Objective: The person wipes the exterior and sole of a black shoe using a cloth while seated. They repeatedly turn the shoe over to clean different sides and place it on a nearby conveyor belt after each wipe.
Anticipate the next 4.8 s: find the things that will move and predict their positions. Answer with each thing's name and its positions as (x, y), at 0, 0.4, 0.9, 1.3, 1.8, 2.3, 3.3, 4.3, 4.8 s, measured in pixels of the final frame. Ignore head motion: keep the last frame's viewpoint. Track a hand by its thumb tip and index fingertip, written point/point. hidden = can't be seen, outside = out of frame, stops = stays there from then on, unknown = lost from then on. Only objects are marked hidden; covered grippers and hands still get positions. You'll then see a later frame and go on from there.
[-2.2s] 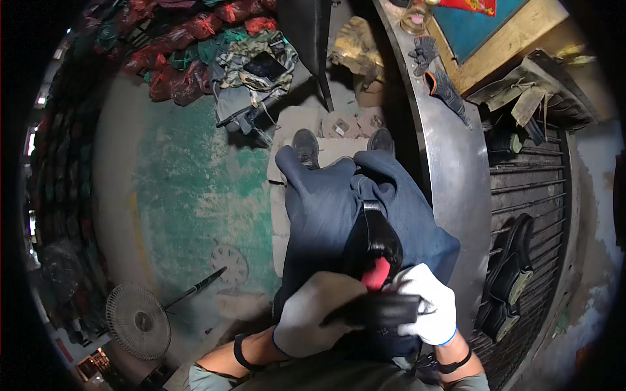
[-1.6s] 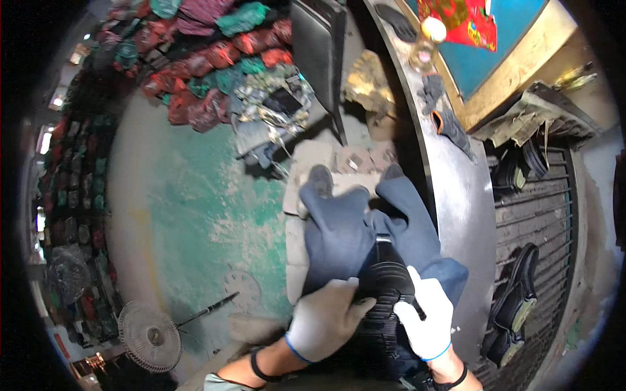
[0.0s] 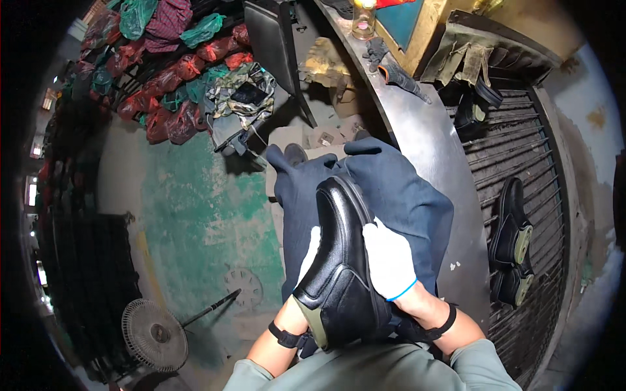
black leather shoe: (340, 264) (363, 273) (372, 267) (466, 229) (485, 165) (491, 173) (505, 192) stops
black leather shoe: (469, 115) (469, 115) (469, 115) (469, 115) (471, 122) (473, 129) (437, 214) (368, 237) (358, 244)
black rubber sole: (370, 259) (334, 250) (340, 282) (451, 216) hidden hidden (489, 196) stops
black rubber sole: (487, 95) (487, 95) (487, 95) (487, 95) (475, 99) (387, 206) (357, 179) (338, 197) (357, 215)
left hand: (312, 232)/(351, 232) (364, 275)/(342, 209) (349, 179)/(366, 185) (451, 178)/(447, 160) (497, 116)/(495, 110) (405, 271)/(402, 256) (337, 150)/(364, 110) (306, 191)/(373, 142) (416, 274)/(422, 235)
right hand: (366, 238)/(366, 213) (369, 305)/(363, 209) (412, 322)/(394, 246) (506, 245)/(497, 232) (483, 172)/(499, 147) (478, 119)/(475, 117) (413, 292)/(460, 211) (385, 306)/(409, 231) (369, 244)/(390, 195)

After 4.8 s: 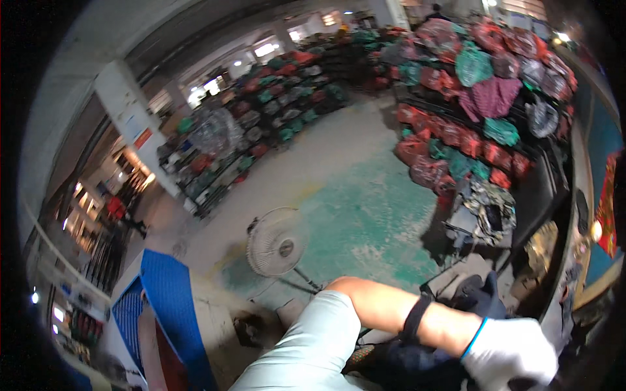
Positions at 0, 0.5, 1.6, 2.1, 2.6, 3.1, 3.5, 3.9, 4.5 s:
black leather shoe: (495, 367) (480, 368) (510, 342) (502, 351) (518, 356) outside (487, 387) (479, 372) (481, 372)
black rubber sole: (495, 357) (476, 371) (488, 367) (483, 370) (478, 379) (464, 376) (470, 374) (490, 343) (492, 341)
left hand: outside/(526, 381) outside (473, 373)/(489, 350) (477, 363)/(480, 346) outside/(494, 341) outside (488, 355)/(495, 338) (478, 358)/(484, 328) (480, 361)/(497, 334)
right hand: (466, 379)/(509, 366) (517, 357)/(514, 346) (472, 389)/(489, 375) (481, 378)/(504, 361) outside/(490, 388) outside/(473, 390) outside/(489, 386) (466, 380)/(512, 349) (499, 357)/(509, 333)

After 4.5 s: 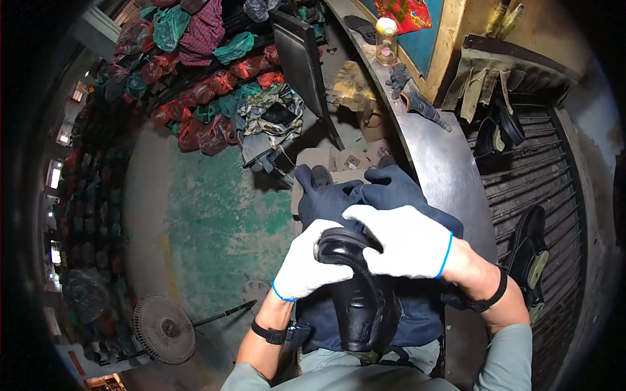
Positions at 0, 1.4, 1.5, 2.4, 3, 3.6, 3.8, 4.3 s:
black leather shoe: (360, 293) (383, 286) (387, 289) (519, 216) stops
black leather shoe: (490, 137) (490, 137) (490, 137) (490, 137) (503, 136) (510, 217) (474, 224) (442, 243)
black rubber sole: (340, 249) (352, 266) (355, 285) (505, 218) stops
black rubber sole: (511, 125) (511, 125) (511, 125) (511, 125) (498, 163) (372, 261) (377, 267) (370, 205)
left hand: (352, 277)/(344, 232) (366, 244)/(355, 214) (362, 240)/(358, 211) (472, 234)/(477, 213) (482, 242)/(482, 235) (361, 220)/(344, 190) (368, 228)/(375, 197) (379, 184)/(398, 140)
right hand: (369, 256)/(357, 219) (395, 355)/(406, 272) (404, 354)/(407, 272) (525, 217)/(531, 201) (489, 155)/(507, 155) (524, 248)/(501, 202) (466, 271)/(478, 226) (419, 326)/(468, 242)

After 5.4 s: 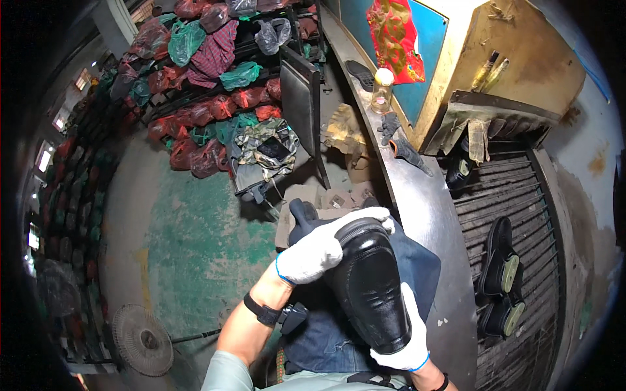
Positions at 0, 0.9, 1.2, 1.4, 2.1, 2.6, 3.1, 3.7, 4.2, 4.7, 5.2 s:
black leather shoe: (372, 288) (359, 293) (364, 292) (360, 283) (356, 232) (358, 243) (360, 300) (376, 302) (356, 293) (368, 304) (391, 303)
black rubber sole: (347, 259) (368, 296) (385, 361) (368, 324) (363, 286) (363, 284) (334, 309) (344, 297) (374, 297) (349, 271) (352, 306)
left hand: (335, 255)/(384, 213) (361, 356)/(385, 347) (366, 358)/(380, 346) (361, 361)/(370, 349) (361, 294)/(348, 261) (356, 287)/(342, 272) (373, 347)/(320, 288) (327, 277)/(342, 267) (331, 270)/(364, 273) (365, 297)/(352, 256) (356, 236)/(375, 235)
right hand: (368, 352)/(404, 288) (378, 264)/(365, 254) (410, 390)/(387, 377) (382, 350)/(363, 329) (377, 307)/(381, 273) (370, 288)/(380, 261) (391, 342)/(396, 300) (395, 336)/(389, 287) (374, 272)/(372, 257) (369, 331)/(378, 251) (420, 351)/(397, 286)

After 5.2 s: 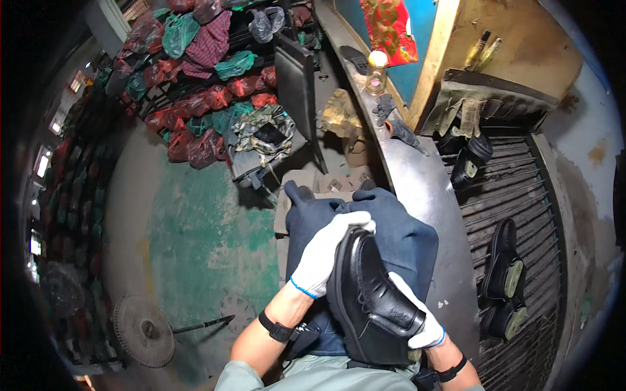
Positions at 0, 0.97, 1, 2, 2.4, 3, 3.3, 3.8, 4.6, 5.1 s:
black leather shoe: (374, 298) hidden hidden (497, 240) stops
black leather shoe: (466, 169) (466, 169) (466, 169) (481, 181) (451, 229) (384, 268) (371, 268) (359, 270) (361, 255) (359, 249)
black rubber sole: (339, 298) hidden hidden hidden (481, 242) stops
black rubber sole: (478, 150) (486, 155) (485, 154) (359, 255) (365, 260) (348, 235) (345, 232) (328, 238) (369, 285) (350, 278)
left hand: (343, 224)/(365, 223) (368, 244)/(379, 240) (376, 245)/(387, 241) (368, 222)/(371, 200) (362, 226)/(375, 201) (333, 216)/(368, 178) (332, 223)/(368, 179) (335, 256)/(361, 191) (363, 325)/(381, 314) (356, 320)/(360, 296)
right hand: (411, 348)/(390, 277) (485, 165)/(491, 163) (483, 166)/(490, 163) (488, 193)/(484, 187) (471, 256)/(442, 225) (369, 338)/(416, 269) (364, 343)/(403, 273) (358, 329)/(388, 269) (380, 265)/(370, 252) (380, 320)/(365, 299)

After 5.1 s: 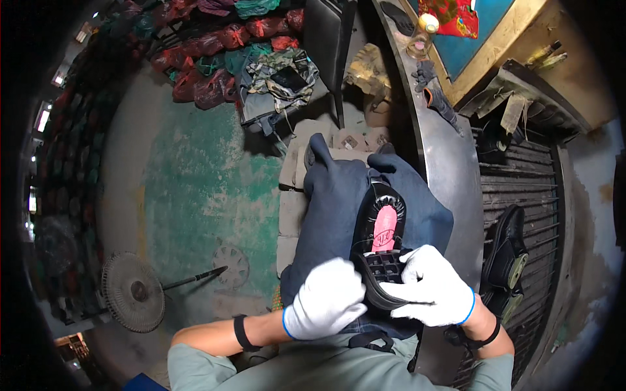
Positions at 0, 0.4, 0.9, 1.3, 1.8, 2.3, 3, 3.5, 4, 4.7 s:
black leather shoe: (380, 230) (382, 213) (384, 221) (391, 243) (406, 269) (387, 259) (361, 264) (468, 246) (492, 227) (515, 206)
black rubber sole: (386, 281) (384, 246) (386, 249) (361, 294) (376, 251) (358, 232) (333, 263) (448, 240) (476, 223) (502, 206)
left hand: (364, 310)/(374, 284) (376, 257)/(371, 219) (377, 233)/(365, 220) (409, 321)/(347, 235) (395, 312)/(397, 266) (374, 239)/(356, 193) (330, 210)/(338, 189) (426, 198)/(431, 194) (381, 213)/(386, 220) (364, 216)/(371, 225)
right hand: (395, 319)/(385, 294) (396, 270)/(401, 231) (394, 239)/(408, 209) (394, 313)/(402, 290) (435, 283)/(399, 261) (410, 325)/(415, 249) (371, 329)/(380, 256) (497, 261)/(489, 240) (462, 151)/(472, 139) (505, 218)/(522, 208)

